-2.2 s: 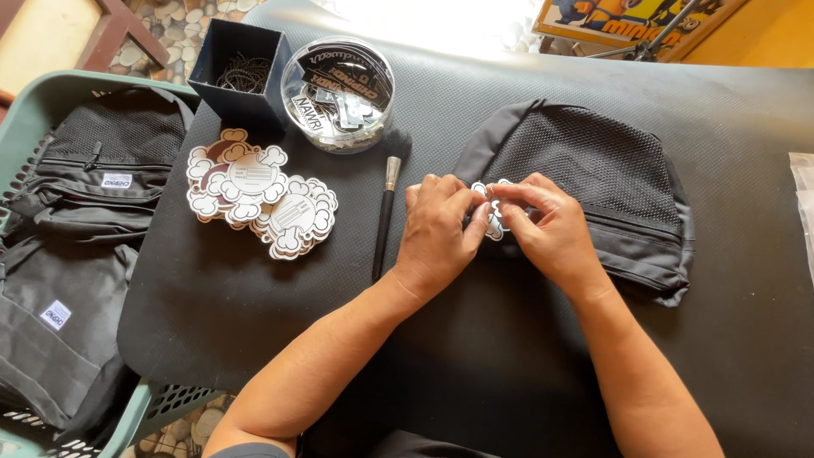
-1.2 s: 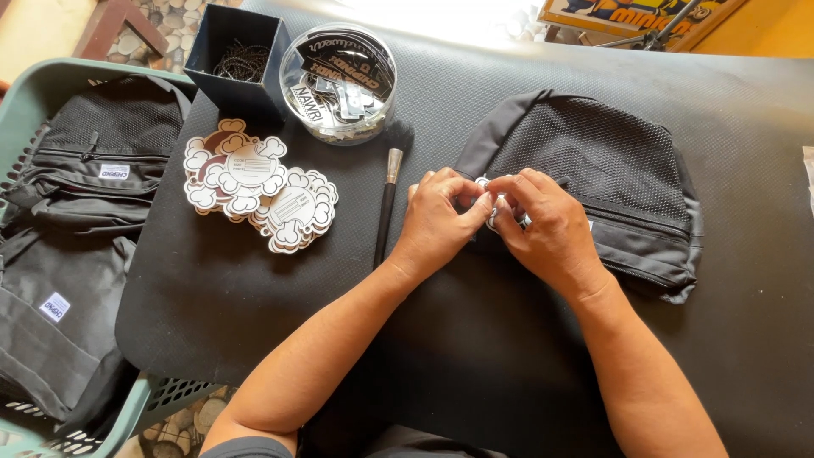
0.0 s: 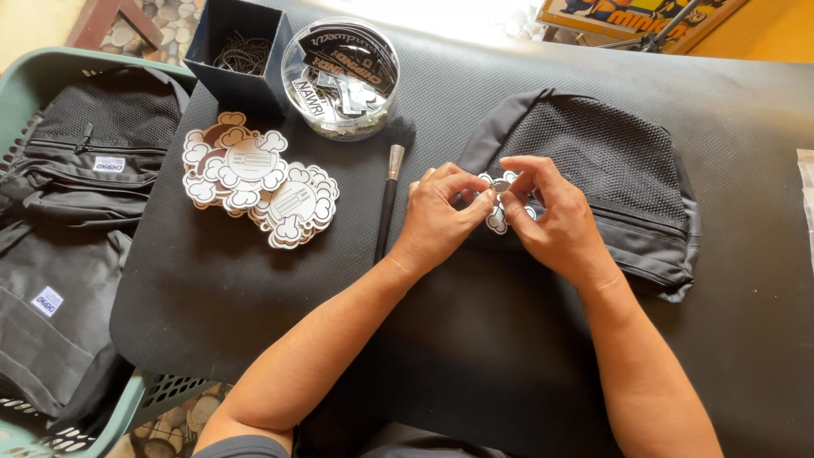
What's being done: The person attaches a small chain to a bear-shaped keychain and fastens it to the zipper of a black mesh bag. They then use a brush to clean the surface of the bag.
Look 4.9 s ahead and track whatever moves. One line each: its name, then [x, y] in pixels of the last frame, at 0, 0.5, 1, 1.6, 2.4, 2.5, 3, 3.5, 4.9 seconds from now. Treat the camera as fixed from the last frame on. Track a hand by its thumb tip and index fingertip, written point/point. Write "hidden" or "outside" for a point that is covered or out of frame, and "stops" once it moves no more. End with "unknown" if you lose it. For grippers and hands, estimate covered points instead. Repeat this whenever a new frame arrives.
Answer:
right hand: [505, 196]/[504, 167] [502, 202]/[496, 185] [501, 201]/[498, 188] [504, 197]/[497, 188] [501, 194]/[496, 182] stops

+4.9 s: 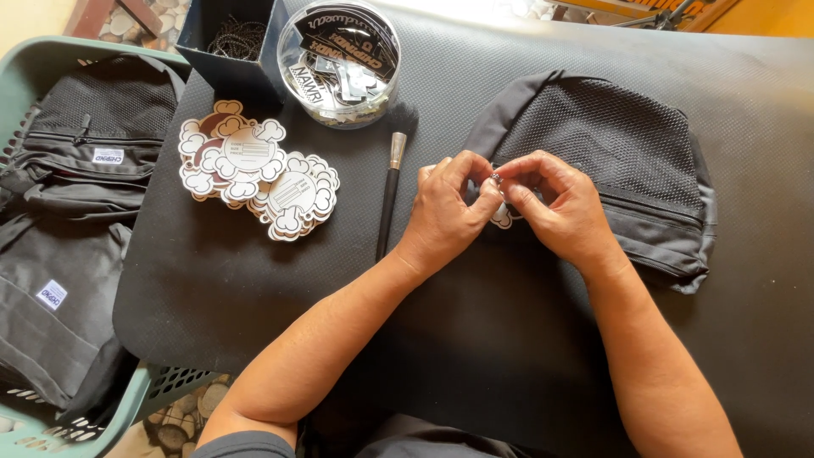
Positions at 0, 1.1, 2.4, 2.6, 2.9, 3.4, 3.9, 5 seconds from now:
white and brown crossbones-shaped tag: [502, 204] [508, 204] [519, 198] [521, 196] [520, 199] [514, 199] [513, 198] [506, 191]
small metal ball chain: [496, 177] [500, 177] [531, 177] [532, 175] [531, 177] [525, 169] [515, 172] [513, 178]
left hand: [496, 185]/[491, 181] [503, 183]/[498, 180] [506, 192]/[510, 184] [511, 193]/[516, 177] [524, 187]/[529, 171] [512, 180]/[510, 176] [512, 181]/[511, 177] [497, 181]/[502, 177]
right hand: [500, 184]/[497, 170] [504, 176]/[503, 167] [546, 158]/[544, 136] [552, 157]/[549, 136] [540, 166]/[540, 144] [568, 143]/[559, 135] [521, 179]/[519, 172] [531, 185]/[514, 171]

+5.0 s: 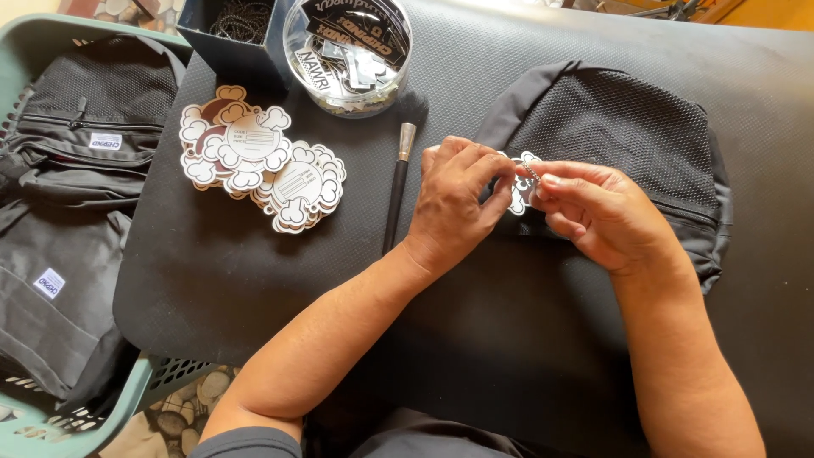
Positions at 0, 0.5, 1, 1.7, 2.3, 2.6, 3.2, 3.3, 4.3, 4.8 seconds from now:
small metal ball chain: [528, 173] [514, 173] [513, 177] [510, 173] [512, 175] [514, 173] [517, 171] [519, 170] [516, 173] [511, 168]
left hand: [512, 176]/[517, 172] [508, 179]/[504, 179] [511, 183]/[502, 184] [513, 182]/[502, 184] [514, 183]/[505, 182] [517, 185]/[510, 182] [519, 185]/[511, 182] [518, 184]/[510, 183] [513, 188]/[507, 192] [506, 183]/[504, 189]
right hand: [546, 180]/[528, 166] [517, 179]/[513, 158] [519, 179]/[509, 166] [518, 178]/[508, 170] [515, 184]/[518, 170] [522, 178]/[514, 166] [523, 169]/[523, 163] [524, 169]/[527, 162] [526, 164]/[527, 161] [514, 176]/[519, 167]

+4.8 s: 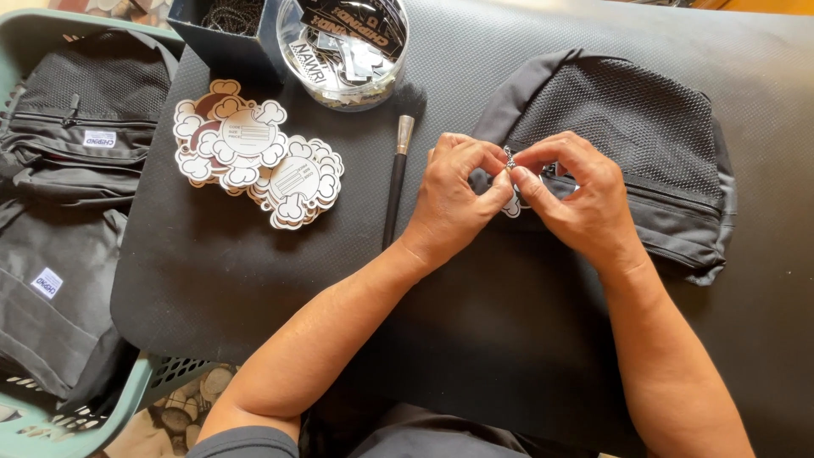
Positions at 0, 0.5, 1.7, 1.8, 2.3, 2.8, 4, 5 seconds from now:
white and brown crossbones-shaped tag: [518, 188] [518, 189] [519, 185] [519, 185] [521, 185] [525, 185] [526, 183] [532, 177]
left hand: [506, 175]/[504, 182] [508, 176]/[505, 180] [512, 161]/[510, 156] [512, 161]/[510, 155] [513, 161]/[514, 153] [513, 159]/[513, 156] [514, 159]/[516, 155] [513, 170]/[520, 156]
right hand: [514, 168]/[518, 159] [514, 168]/[518, 158] [524, 153]/[525, 151] [523, 152]/[526, 150] [523, 150]/[529, 145] [522, 153]/[526, 155] [524, 153]/[527, 152] [526, 158]/[530, 158]

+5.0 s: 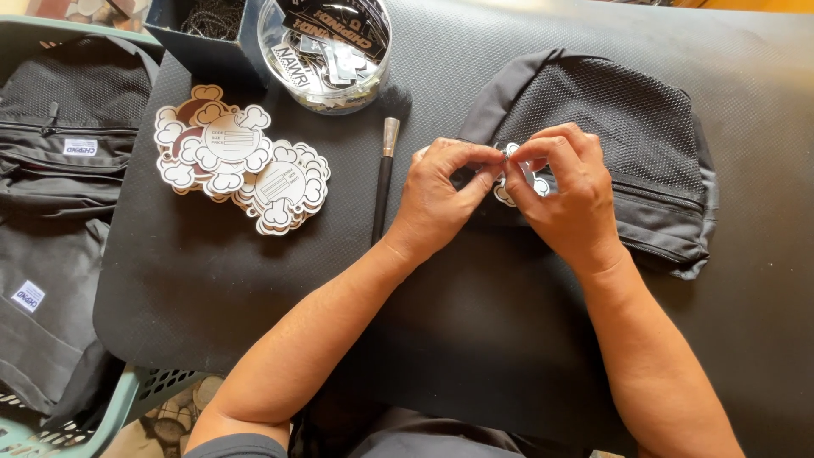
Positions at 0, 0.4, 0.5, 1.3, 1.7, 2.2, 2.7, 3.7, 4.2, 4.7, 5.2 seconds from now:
white and brown crossbones-shaped tag: [516, 177] [515, 177] [513, 177] [507, 184] [508, 185] [509, 188] [509, 191] [509, 198] [511, 195] stops
small metal ball chain: [504, 156] [502, 155] [502, 155] [509, 170] [510, 170] [515, 173] [514, 174] [520, 177] [521, 178] [516, 180] [520, 169]
left hand: [498, 170]/[504, 157] [496, 171]/[502, 157] [496, 171]/[502, 158] [504, 180]/[508, 167] [507, 180]/[507, 169] [511, 181]/[510, 172] [514, 183]/[508, 176] [521, 188]/[519, 177] [520, 184]/[515, 177] [516, 172]/[514, 172] [515, 167]/[515, 172]
right hand: [510, 159]/[514, 159] [510, 157]/[513, 158] [510, 158]/[513, 158] [512, 167]/[520, 167] [513, 170]/[521, 169] [517, 174]/[525, 171] [518, 177]/[525, 174] [525, 180]/[529, 175] [523, 179]/[527, 176] [520, 175]/[526, 173] [524, 170]/[529, 171]

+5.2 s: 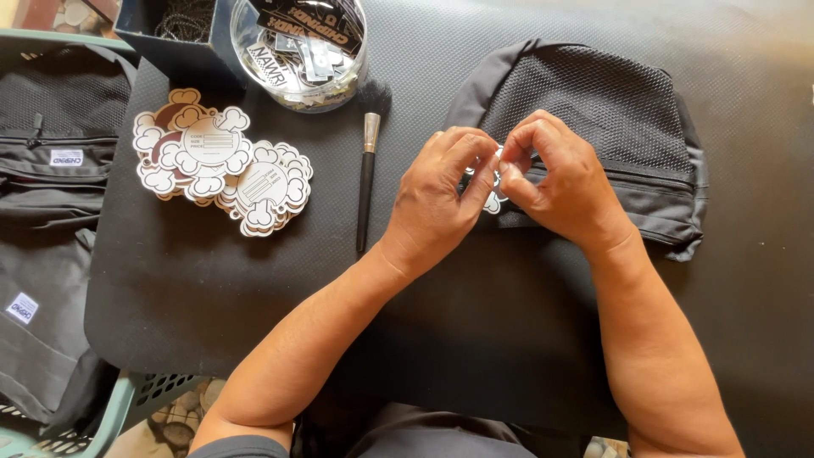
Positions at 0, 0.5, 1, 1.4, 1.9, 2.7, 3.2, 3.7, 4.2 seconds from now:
white and brown crossbones-shaped tag: [493, 181] [496, 152] [503, 156] [497, 161] [496, 167] [495, 178] stops
left hand: [493, 157]/[493, 161] [493, 149]/[498, 153] [500, 155]/[500, 161] [495, 152]/[500, 155] [488, 171]/[494, 151] [497, 170]/[482, 132] [499, 170]/[482, 117] [494, 164]/[475, 102] [493, 165]/[477, 105]

